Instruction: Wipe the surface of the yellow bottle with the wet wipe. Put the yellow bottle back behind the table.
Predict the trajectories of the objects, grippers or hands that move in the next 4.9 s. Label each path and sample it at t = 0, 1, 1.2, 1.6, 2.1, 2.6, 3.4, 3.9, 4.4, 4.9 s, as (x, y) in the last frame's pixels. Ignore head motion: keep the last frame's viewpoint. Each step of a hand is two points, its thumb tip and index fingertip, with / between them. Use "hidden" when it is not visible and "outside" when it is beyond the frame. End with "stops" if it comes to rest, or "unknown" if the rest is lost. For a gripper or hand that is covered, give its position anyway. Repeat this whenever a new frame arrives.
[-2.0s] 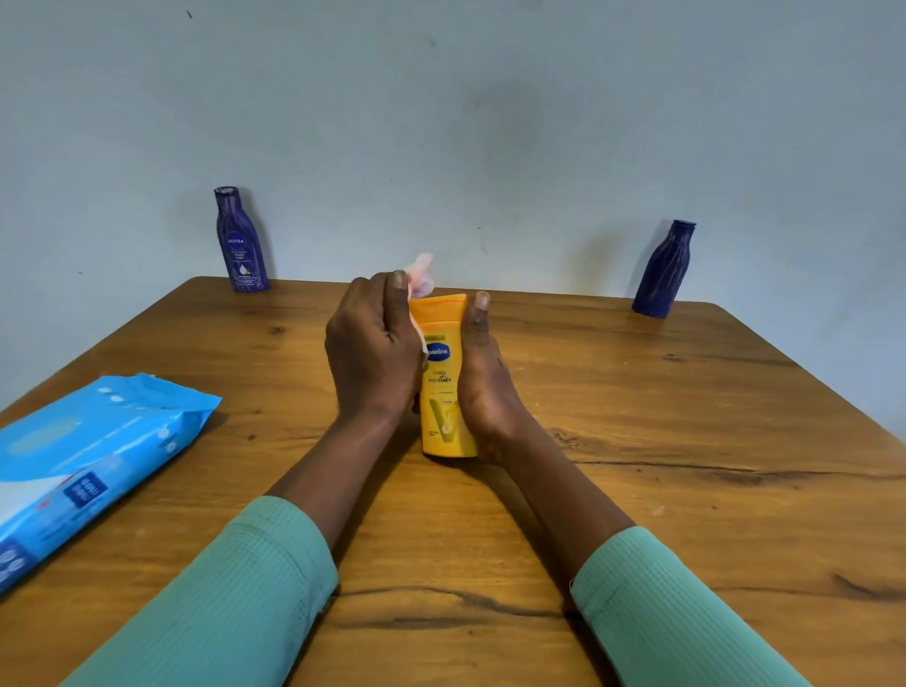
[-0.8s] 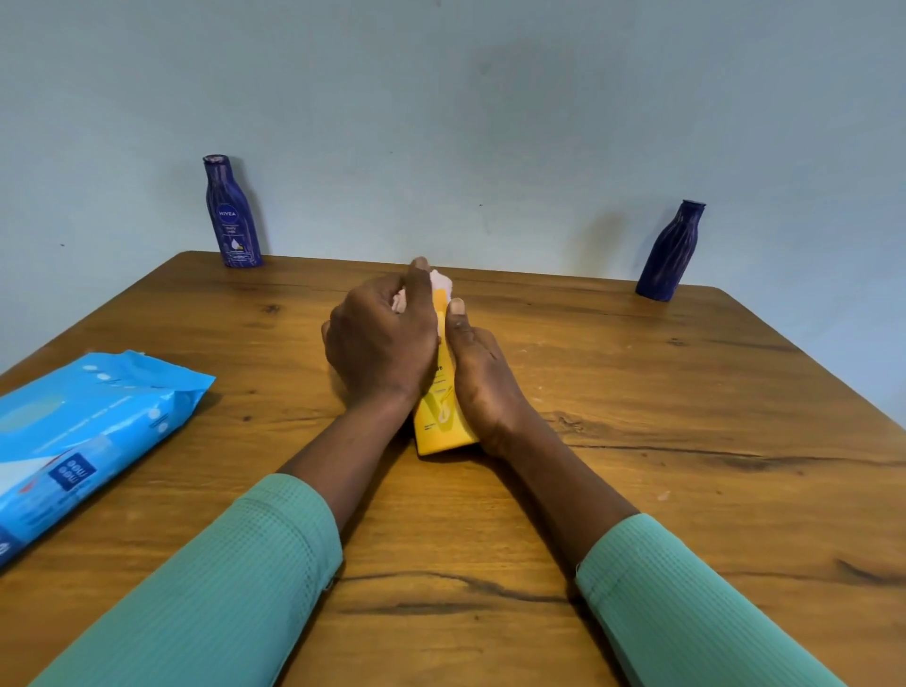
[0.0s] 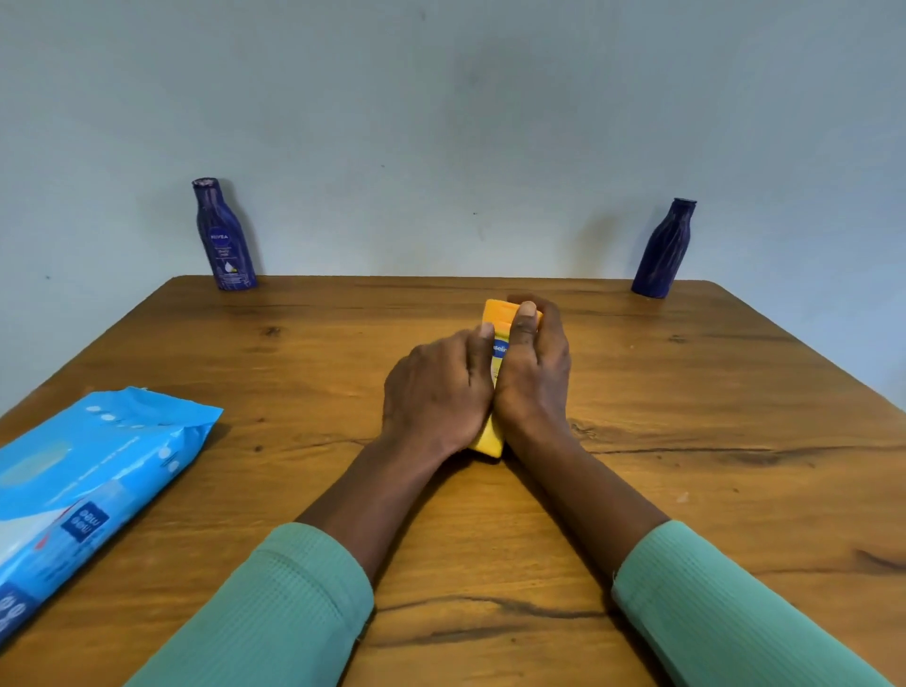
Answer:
yellow Vaseline lotion bottle: (495, 377) (534, 356) (551, 348) (545, 339) (531, 324) (470, 327) (466, 309) (452, 327) (456, 225) (447, 243)
pinkish white wet wipe: hidden hidden (535, 379) (514, 360) (500, 366) (412, 354) (484, 358) (352, 351) (385, 335) (390, 339)
left hand: (488, 322)/(482, 369) (513, 330)/(494, 388) (534, 320)/(510, 354) (495, 314)/(511, 367) (482, 299)/(506, 338) (378, 284)/(424, 304) (459, 303)/(465, 356) (350, 301)/(353, 347) (398, 324)/(378, 352) (404, 333)/(378, 346)
right hand: (534, 302)/(512, 300) (599, 308)/(567, 316) (614, 333)/(582, 335) (607, 331)/(569, 332) (547, 307)/(577, 328) (483, 321)/(518, 318) (497, 307)/(474, 339) (476, 331)/(482, 326) (463, 214)/(473, 199) (460, 253)/(459, 241)

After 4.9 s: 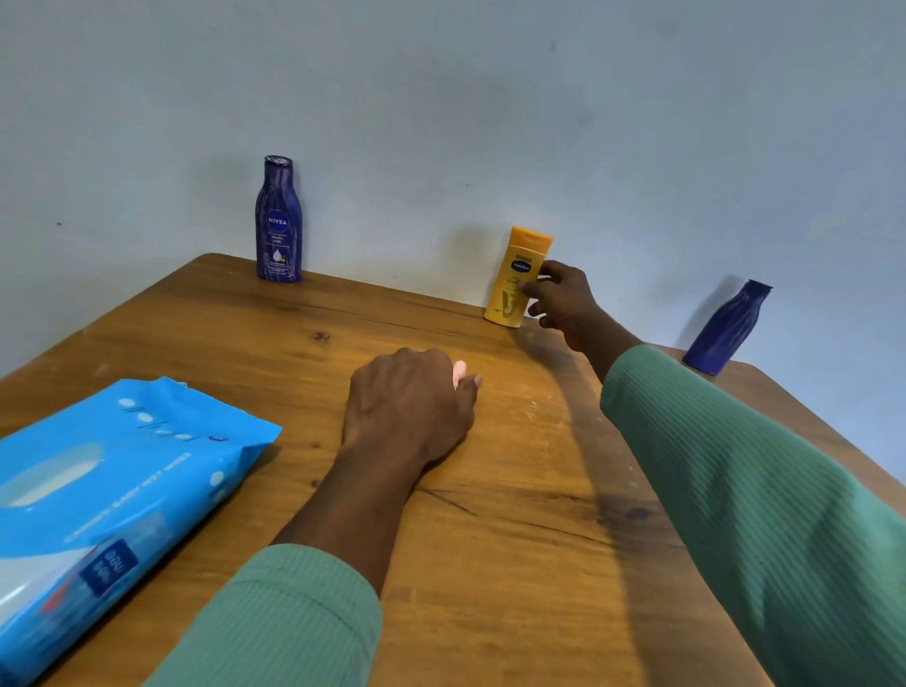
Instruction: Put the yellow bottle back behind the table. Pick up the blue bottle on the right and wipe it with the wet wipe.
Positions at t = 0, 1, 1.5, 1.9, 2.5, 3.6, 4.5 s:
pinkish white wet wipe: (459, 373) (633, 431) (627, 407) (588, 369) (553, 431) (545, 444) (599, 455)
plain dark blue bottle: (726, 330) (726, 330) (744, 344) (612, 399) (587, 453) (571, 462) (603, 472)
left hand: (480, 370)/(440, 378) (646, 432)/(647, 402) (638, 412)/(634, 385) (601, 373)/(586, 352) (551, 423)/(553, 382) (543, 437)/(543, 384) (602, 445)/(616, 394)
right hand: (524, 290)/(523, 277) (715, 351)/(766, 350) (742, 365)/(740, 366) (644, 409)/(614, 413) (615, 420)/(590, 444) (625, 422)/(627, 388) (618, 425)/(633, 391)

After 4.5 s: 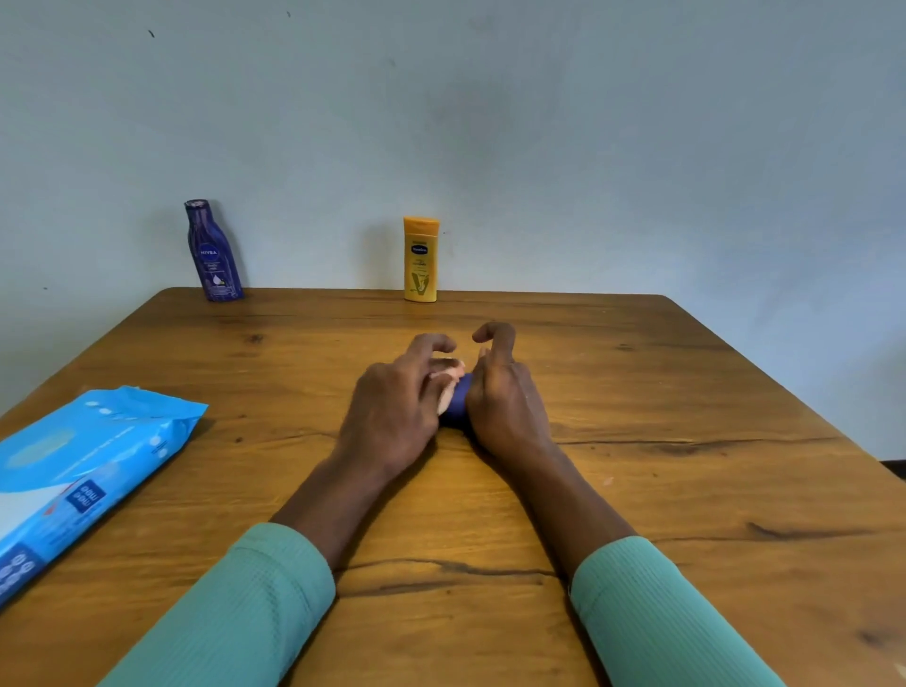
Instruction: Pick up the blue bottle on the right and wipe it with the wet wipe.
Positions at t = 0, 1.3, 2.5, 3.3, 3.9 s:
pinkish white wet wipe: (449, 387) (396, 383) (393, 330) (407, 340) (440, 354)
plain dark blue bottle: (459, 399) (429, 380) (425, 360) (435, 363) (457, 373)
left hand: (450, 378)/(456, 338) (390, 356)/(385, 353) (384, 299)/(405, 315) (415, 308)/(416, 292) (418, 298)/(448, 317)
right hand: (465, 362)/(477, 334) (424, 379)/(439, 358) (412, 366)/(405, 342) (437, 344)/(415, 337) (457, 325)/(415, 375)

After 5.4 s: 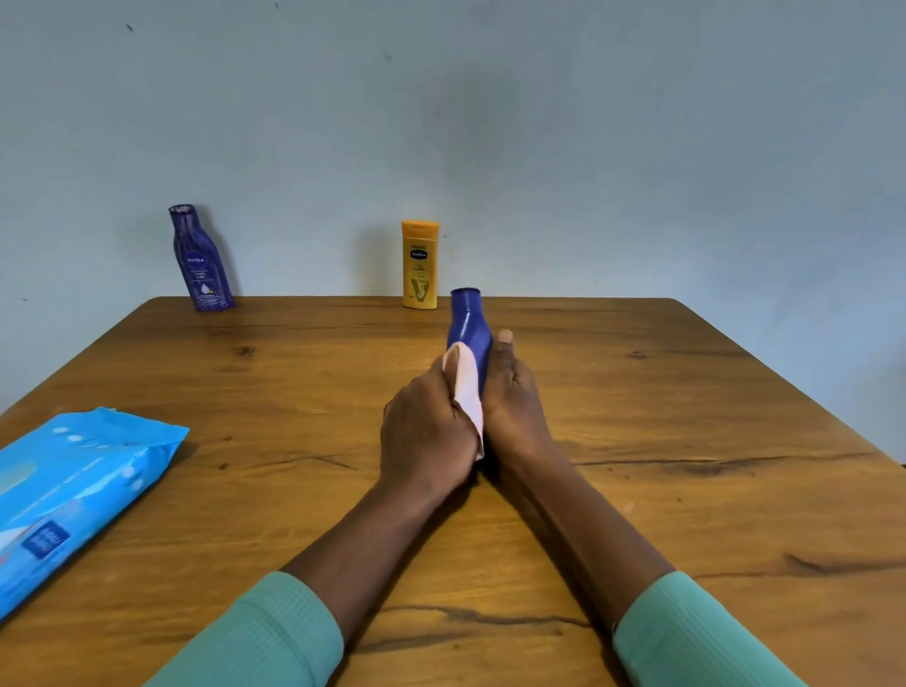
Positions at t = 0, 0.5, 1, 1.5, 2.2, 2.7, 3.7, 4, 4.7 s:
pinkish white wet wipe: (467, 387) (501, 402) (455, 379) (512, 394) (498, 389) (493, 393) (503, 429) (519, 428) (483, 410)
plain dark blue bottle: (476, 361) (507, 356) (478, 370) (491, 348) (482, 375) (477, 369) (521, 370) (510, 362) (478, 354)
left hand: (464, 346)/(479, 378) (504, 369)/(503, 359) (460, 335)/(418, 315) (516, 392)/(511, 369) (494, 376)/(503, 350) (486, 360)/(485, 338) (510, 418)/(504, 398) (524, 421)/(515, 401) (474, 369)/(469, 368)
right hand: (499, 330)/(454, 370) (524, 329)/(472, 359) (495, 333)/(443, 349) (511, 337)/(467, 367) (540, 320)/(443, 353) (516, 323)/(437, 358) (543, 339)/(486, 360) (534, 338)/(484, 376) (499, 332)/(467, 349)

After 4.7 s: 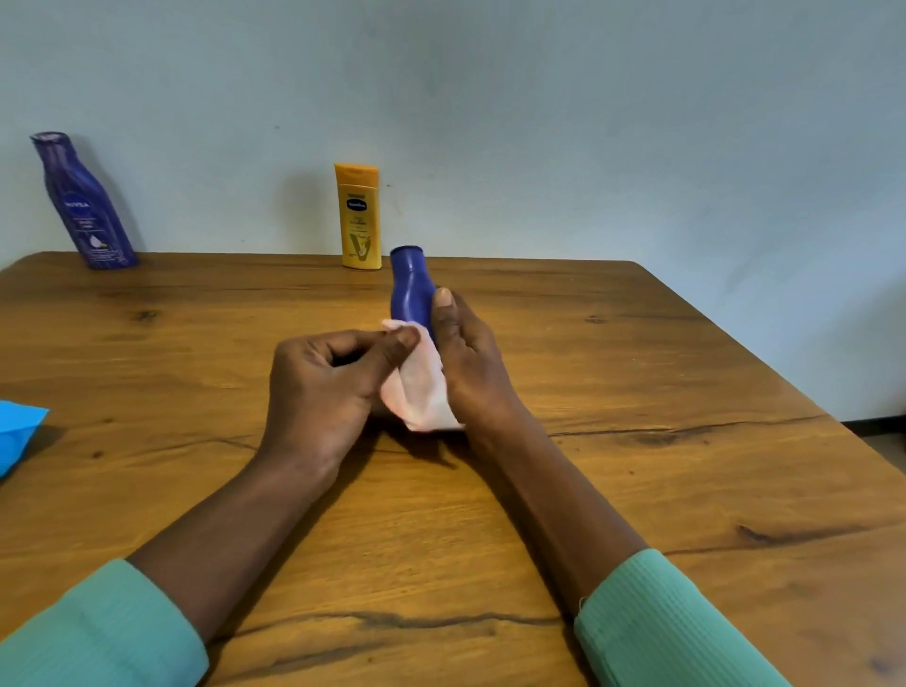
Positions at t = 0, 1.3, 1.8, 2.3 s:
pinkish white wet wipe: (418, 380) (413, 333) (453, 397) (457, 358)
plain dark blue bottle: (415, 316) (416, 343) (462, 309) (465, 308)
left hand: (406, 332)/(402, 332) (394, 288)/(381, 309) (453, 349)/(428, 349) (456, 324)/(436, 342)
right hand: (437, 291)/(403, 311) (436, 288)/(386, 318) (487, 280)/(432, 316) (485, 279)/(440, 303)

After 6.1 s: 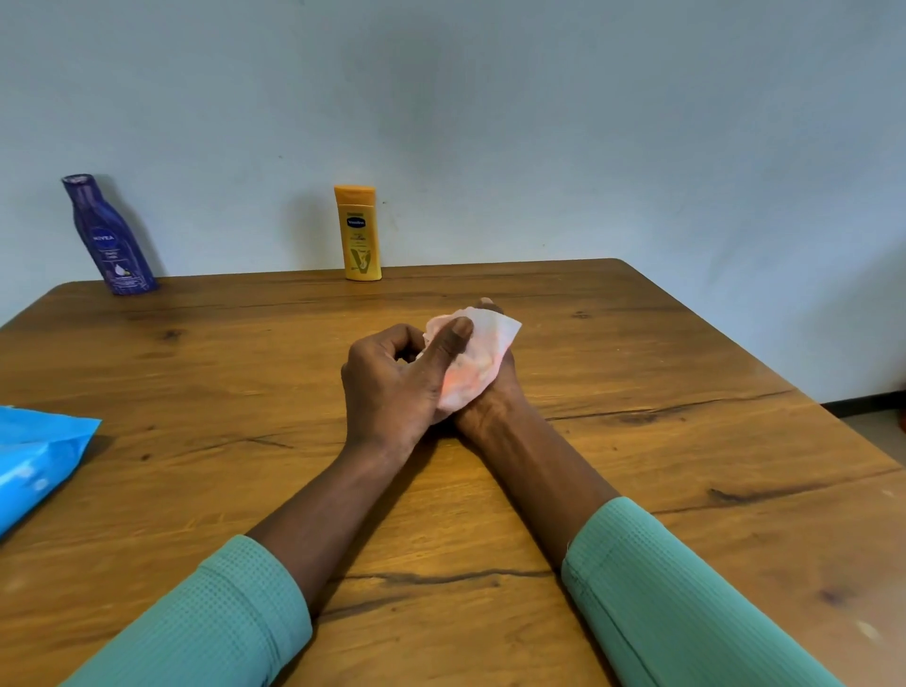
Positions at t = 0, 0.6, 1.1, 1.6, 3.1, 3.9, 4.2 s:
pinkish white wet wipe: (473, 354) (457, 396) (376, 312) (358, 331) (386, 306) (385, 301) (376, 297)
plain dark blue bottle: hidden hidden (441, 342) (411, 336) (427, 330) stops
left hand: (464, 321)/(441, 364) (462, 374)/(468, 340) (369, 268)/(366, 266) (386, 270)/(392, 289) (396, 310)/(391, 283) (409, 301)/(398, 279) (423, 297)/(387, 293)

